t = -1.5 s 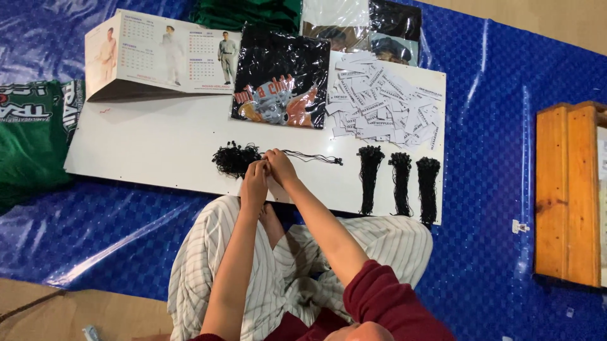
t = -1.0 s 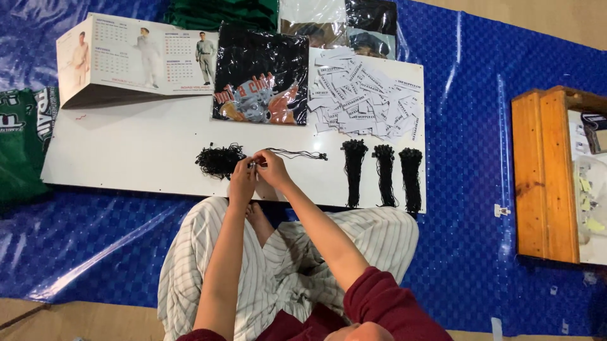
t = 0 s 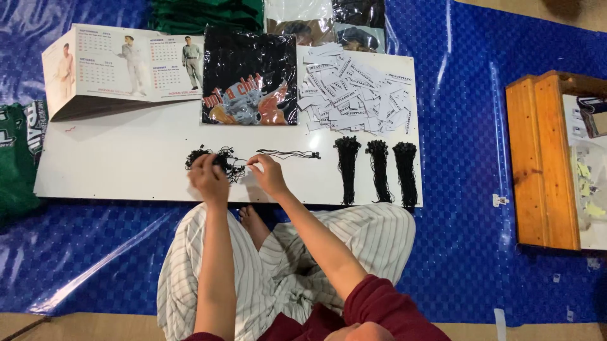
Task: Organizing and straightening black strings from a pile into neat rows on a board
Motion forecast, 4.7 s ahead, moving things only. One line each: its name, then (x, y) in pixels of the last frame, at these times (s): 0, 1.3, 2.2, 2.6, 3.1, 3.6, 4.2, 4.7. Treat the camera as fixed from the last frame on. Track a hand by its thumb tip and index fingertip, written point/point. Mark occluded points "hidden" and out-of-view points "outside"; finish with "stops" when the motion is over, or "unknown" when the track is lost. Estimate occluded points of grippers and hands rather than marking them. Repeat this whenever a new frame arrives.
tangled pile of black strings: (214, 164) (223, 168) (204, 160) (201, 162) (209, 167) stops
black tag string: (242, 162) (259, 175) hidden hidden hidden (265, 182) (247, 177) (237, 175)
left hand: (214, 163)/(214, 154) (210, 168)/(204, 167) (225, 173)/(218, 167) (209, 162)/(208, 159) (263, 180)/(264, 176) (262, 181)/(263, 178) (238, 176)/(238, 173) (207, 178)/(206, 174)
right hand: (250, 165)/(249, 164) (276, 177)/(276, 176) (287, 179)/(284, 176) (287, 181)/(282, 178) (280, 181)/(279, 174) (273, 177)/(271, 176) (255, 176)/(253, 171) (258, 174)/(260, 171)

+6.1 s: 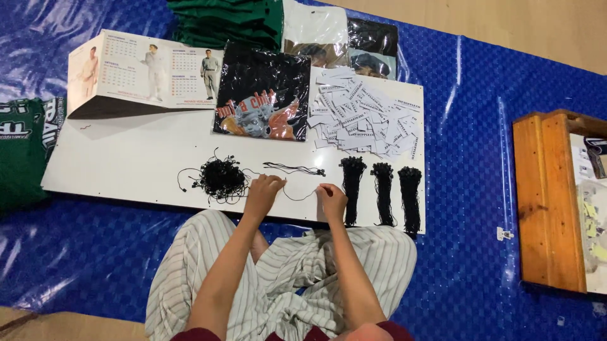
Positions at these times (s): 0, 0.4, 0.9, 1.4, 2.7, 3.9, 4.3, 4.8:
black tag string: (299, 199) (296, 178) (296, 170) hidden hidden hidden hidden hidden
black tag string: hidden hidden hidden hidden hidden (284, 195) (293, 180) (293, 169)
left hand: (282, 187)/(285, 183) (275, 180)/(272, 173) (280, 178)/(269, 166) (253, 177)/(247, 169) (247, 176)/(243, 177) (257, 189)/(258, 188) (264, 175)/(266, 173) (268, 166)/(265, 166)
right hand: (317, 188)/(320, 186) (322, 183)/(325, 181) (319, 175)/(324, 176) (317, 183)/(323, 183) (318, 189)/(318, 189) (313, 197)/(312, 195) (323, 183)/(324, 182) (321, 173)/(324, 171)

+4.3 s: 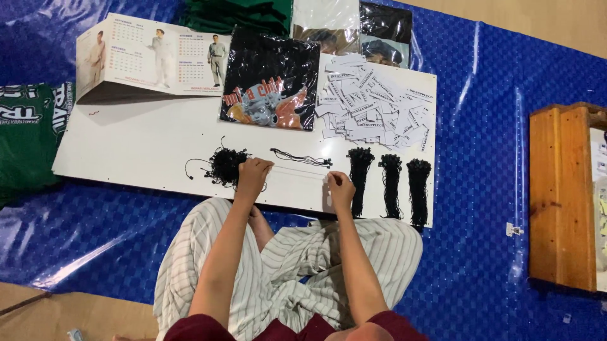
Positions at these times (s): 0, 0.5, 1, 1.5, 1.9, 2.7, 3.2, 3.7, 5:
left hand: (270, 165)/(273, 163) (274, 156)/(272, 156) (248, 177)/(244, 174) (262, 188)/(262, 186) (260, 186)/(255, 174) (245, 183)/(243, 170) (244, 181)/(239, 172) (241, 175)/(243, 167) (248, 178)/(237, 164)
right hand: (330, 174)/(331, 173) (328, 164)/(331, 162) (329, 175)/(330, 172) (328, 178)/(327, 174) (326, 179)/(324, 175) (259, 173)/(259, 171) (279, 180)/(277, 177) (286, 184)/(286, 179) (298, 187)/(296, 183)

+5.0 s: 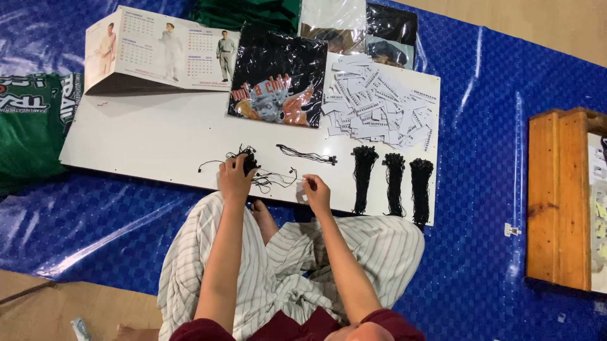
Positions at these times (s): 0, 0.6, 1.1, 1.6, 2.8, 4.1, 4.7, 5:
tangled pile of black strings: (242, 163) (232, 159) (232, 163) (232, 163) (232, 163) (225, 155) (232, 155) (232, 155)
black tag string: (277, 176) (272, 177) (275, 175) (302, 171) (308, 154) hidden hidden hidden
black tag string: hidden hidden hidden hidden hidden (264, 177) (297, 178) (305, 169)
left hand: (255, 171)/(245, 157) (238, 168)/(232, 152) (289, 181)/(290, 174) (273, 173)/(273, 170) (280, 151)/(280, 149) (253, 174)/(252, 166) (284, 182)/(284, 178) (277, 167)/(275, 166)
right hand: (304, 181)/(303, 177) (288, 172)/(288, 171) (287, 169)/(288, 170) (335, 168)/(334, 164) (337, 157)/(339, 155) (274, 171)/(276, 170) (316, 174)/(316, 171) (335, 172)/(336, 170)

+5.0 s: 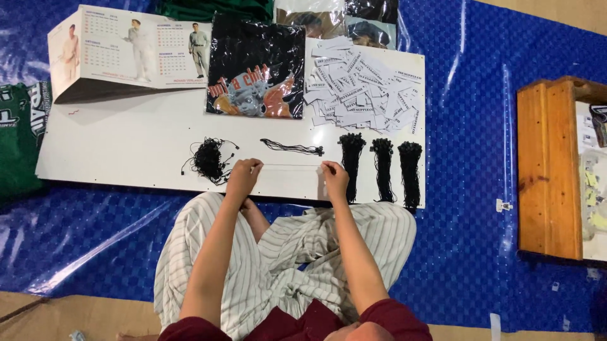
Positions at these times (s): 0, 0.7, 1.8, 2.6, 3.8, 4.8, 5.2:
tangled pile of black strings: (209, 159) (209, 159) (209, 159) (223, 161) (218, 158) (222, 152) (219, 149)
black tag string: (291, 165) (291, 147) hidden hidden hidden hidden hidden
black tag string: hidden hidden (258, 170) (268, 169) (257, 165) (250, 176) (236, 174)
left hand: (262, 165)/(261, 164) (264, 145)/(259, 142) (277, 174)/(277, 170) (238, 163)/(237, 161) (227, 164)/(228, 156) (203, 156)/(198, 150) (226, 162)/(226, 159)
right hand: (323, 165)/(323, 163) (320, 149)/(325, 147) (277, 171)/(278, 166) (298, 172)/(295, 169) (281, 172)/(280, 168) (269, 181)/(266, 172) (239, 178)/(240, 171)

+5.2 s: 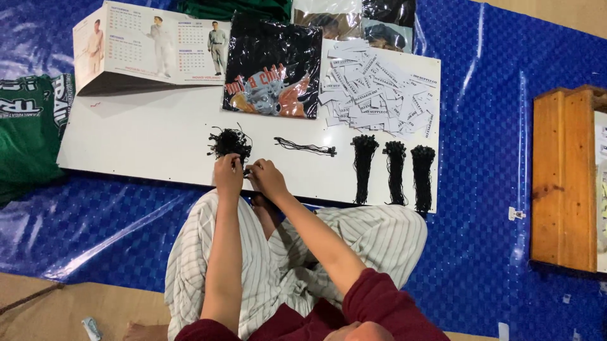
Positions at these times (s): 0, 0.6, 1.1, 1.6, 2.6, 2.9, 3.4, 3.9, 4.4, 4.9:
tangled pile of black strings: (230, 146) (235, 151) (243, 158) (234, 151) (241, 162) (229, 158) (223, 155) stops
black tag string: (246, 171) (274, 169) (281, 167) (244, 168) (272, 161) (295, 164) (309, 172) (306, 156) (307, 146) hidden
left hand: (237, 160)/(237, 157) (270, 169)/(270, 167) (250, 160)/(255, 154) (224, 158)/(223, 146) (230, 144)/(226, 148) (215, 141)/(209, 142) (306, 179)/(309, 176) (277, 152)/(278, 151) (280, 143)/(280, 140) (255, 147)/(253, 143)
right hand: (249, 176)/(251, 169) (282, 170)/(284, 168) (307, 175)/(305, 178) (250, 175)/(248, 171) (289, 165)/(289, 160) (304, 167)/(306, 164) (307, 166)/(309, 163) (336, 161)/(338, 159) (337, 149)/(339, 148) (316, 157)/(320, 153)

